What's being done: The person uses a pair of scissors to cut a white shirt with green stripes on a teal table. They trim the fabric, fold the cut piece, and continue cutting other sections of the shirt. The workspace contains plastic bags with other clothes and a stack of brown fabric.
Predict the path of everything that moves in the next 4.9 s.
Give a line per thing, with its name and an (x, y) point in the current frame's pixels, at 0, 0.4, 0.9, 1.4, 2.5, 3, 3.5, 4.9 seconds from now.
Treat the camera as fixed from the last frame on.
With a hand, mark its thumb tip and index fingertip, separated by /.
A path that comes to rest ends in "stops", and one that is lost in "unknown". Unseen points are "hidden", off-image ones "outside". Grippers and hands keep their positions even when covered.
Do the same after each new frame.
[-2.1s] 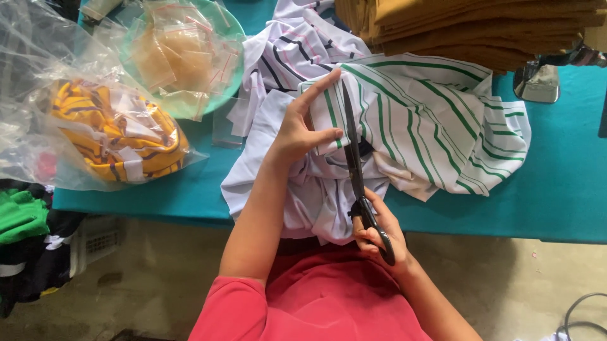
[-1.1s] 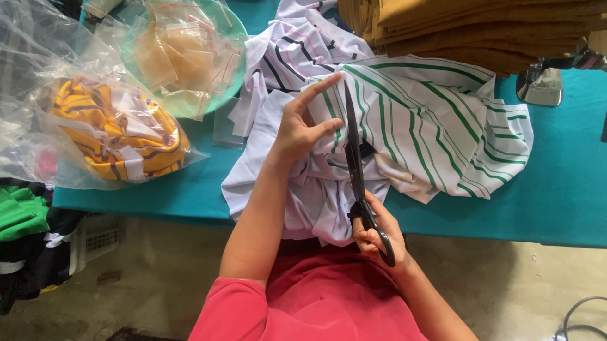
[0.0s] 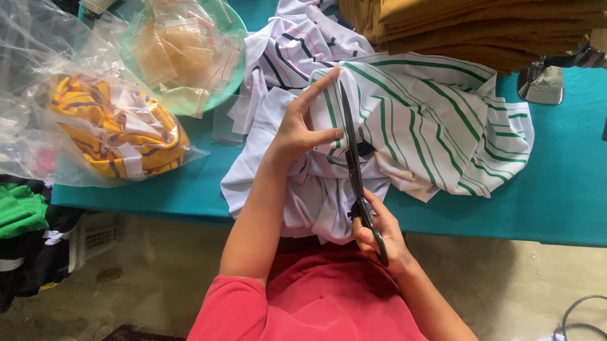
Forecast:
left hand: (345, 133)/(331, 64) (344, 125)/(336, 69) (349, 113)/(346, 69) (347, 127)/(338, 63) (345, 114)/(342, 68) (349, 121)/(342, 67) (355, 137)/(344, 64) (355, 135)/(350, 73)

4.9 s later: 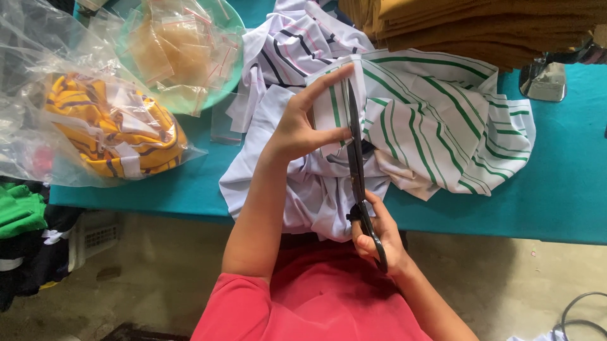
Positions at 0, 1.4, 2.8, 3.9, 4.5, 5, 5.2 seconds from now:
black scissors: (358, 178) (355, 179) (359, 174) (359, 171) (360, 165) (362, 157) (391, 140)
white shirt fabric with green stripes: (434, 122) (434, 122) (436, 122) (436, 121) (436, 121) (435, 122) (452, 117)
narrow white strip with a green stripe: hidden hidden (340, 109) (342, 114) (345, 122) (342, 124) (341, 132)
left hand: (354, 133)/(349, 70) (345, 108)/(345, 73) (335, 105)/(347, 92) (338, 120)/(347, 108) (344, 133)/(352, 117) (345, 132)/(349, 120) (349, 130)/(340, 127)
right hand: (359, 239)/(357, 190) (352, 236)/(355, 191) (357, 238)/(354, 186) (348, 227)/(353, 186) (349, 221)/(353, 184) (357, 213)/(365, 171) (382, 193)/(398, 143)

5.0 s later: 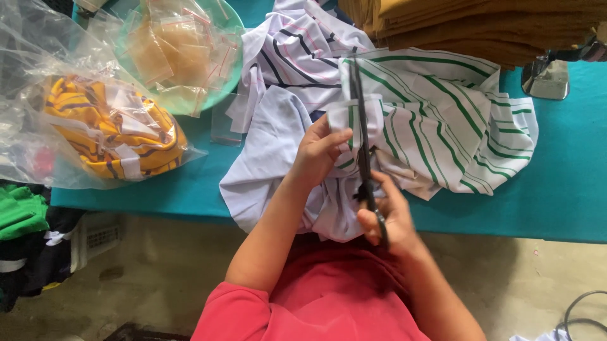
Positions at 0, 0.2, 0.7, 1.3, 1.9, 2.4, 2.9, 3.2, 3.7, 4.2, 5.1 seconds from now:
black scissors: (364, 156) (394, 140) (430, 123) stops
white shirt fabric with green stripes: (438, 121) (456, 113) stops
narrow white strip with a green stripe: (343, 123) (343, 132) (328, 151) (338, 167) (350, 169) (346, 209) (360, 197) (347, 202) (357, 182) (363, 158) (338, 143)
left hand: (347, 132)/(351, 119) (351, 130)/(342, 126) (330, 146)/(308, 150) (353, 184)/(342, 185) (357, 102)/(340, 96) (323, 39)/(322, 39) (363, 176)/(364, 166) (349, 174)/(356, 173) (359, 141)/(364, 141) (384, 111)/(382, 111) (349, 60)/(348, 67)
right hand: (359, 213)/(367, 171) (384, 193)/(401, 142) (491, 178)/(496, 142) (415, 192)/(415, 176) (352, 229)/(355, 223) (359, 204)/(355, 196) (355, 209)/(349, 168) (334, 220)/(341, 166) (347, 222)/(347, 221) (353, 195)/(370, 151) (358, 191)/(346, 181)

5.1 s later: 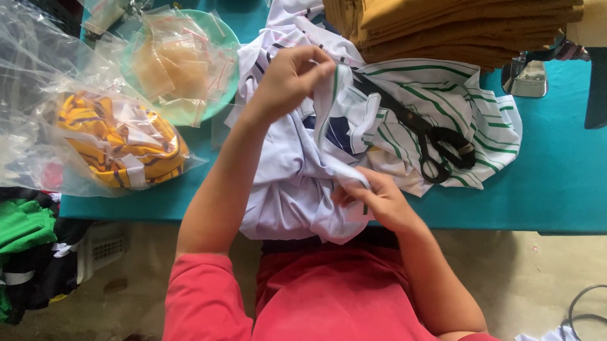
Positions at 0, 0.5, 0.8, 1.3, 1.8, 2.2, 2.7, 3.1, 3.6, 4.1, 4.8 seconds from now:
narrow white strip with a green stripe: (327, 142) (353, 142) (342, 157) (358, 149) (377, 167) (345, 158) (368, 202) (374, 190) (352, 203) (344, 155) hidden
left hand: (332, 66)/(333, 73) (372, 103)/(356, 103) (341, 92)/(324, 91) (369, 177)/(365, 148) (338, 149)/(346, 137) (335, 154)/(346, 141) (374, 189)/(387, 163) (358, 190)/(361, 165) (343, 189)/(348, 181) (289, 104)/(293, 105) (270, 73)/(279, 81)
right hand: (348, 187)/(338, 179) (340, 171)/(337, 178) (362, 171)/(354, 176) (373, 146)/(365, 147) (426, 171)/(410, 185) (399, 182)/(398, 162) (355, 225)/(350, 181) (369, 214)/(370, 209) (331, 220)/(338, 225) (335, 152)/(334, 158) (287, 21)/(279, 11)

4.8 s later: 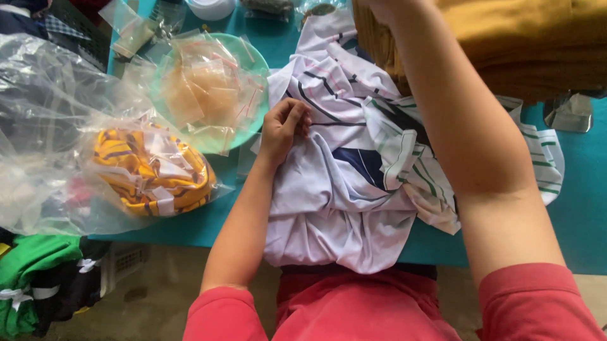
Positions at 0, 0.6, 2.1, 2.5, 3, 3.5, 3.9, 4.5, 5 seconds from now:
black scissors: (406, 117) (406, 117) (406, 117) (406, 117) (448, 158) (451, 155) (440, 151) (462, 189) (456, 117)
white shirt fabric with green stripes: (422, 166) (422, 166) (422, 166) (422, 166) (422, 166) (485, 139) (472, 145) (427, 194) (424, 195)
plain pale lavender fabric: (332, 204) (332, 204) (332, 204) (310, 202) (326, 208) (295, 203) stops
left hand: (301, 104)/(309, 112) (319, 114)/(320, 118) (429, 289)/(453, 264) (391, 266)/(407, 225) (282, 179)/(286, 167) (414, 170)/(413, 147) (357, 171)/(372, 164) (303, 176)/(310, 172) (362, 262)/(368, 264)
right hand: (322, 56)/(314, 45) (385, 224)/(387, 181) (358, 287)/(363, 269) (376, 252)/(388, 258) (440, 165)/(456, 153) (448, 159)/(458, 147) (440, 162)/(453, 149) (458, 201)/(464, 189) (447, 129)/(453, 109)

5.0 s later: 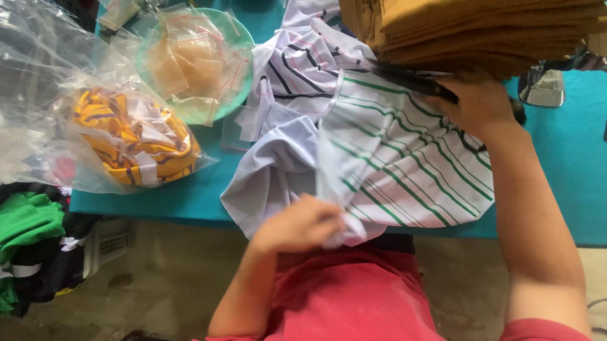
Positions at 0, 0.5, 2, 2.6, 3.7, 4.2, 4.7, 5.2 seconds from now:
white shirt fabric with green stripes: (403, 156) (409, 153) (408, 205) (398, 199) (394, 211) (397, 218) (391, 188) (375, 127)
left hand: (343, 223)/(350, 227) (345, 196)/(356, 190) (361, 189)/(349, 195) (360, 190)/(350, 193) (358, 187)/(350, 199) (361, 217)/(360, 204) (320, 227)/(336, 199) (292, 138)/(288, 102)
right hand: (428, 101)/(434, 82) (389, 220)/(370, 157) (410, 189)/(407, 188) (410, 178)/(414, 182) (412, 205)/(413, 206) (433, 201)/(438, 205) (474, 141)/(478, 133) unknown

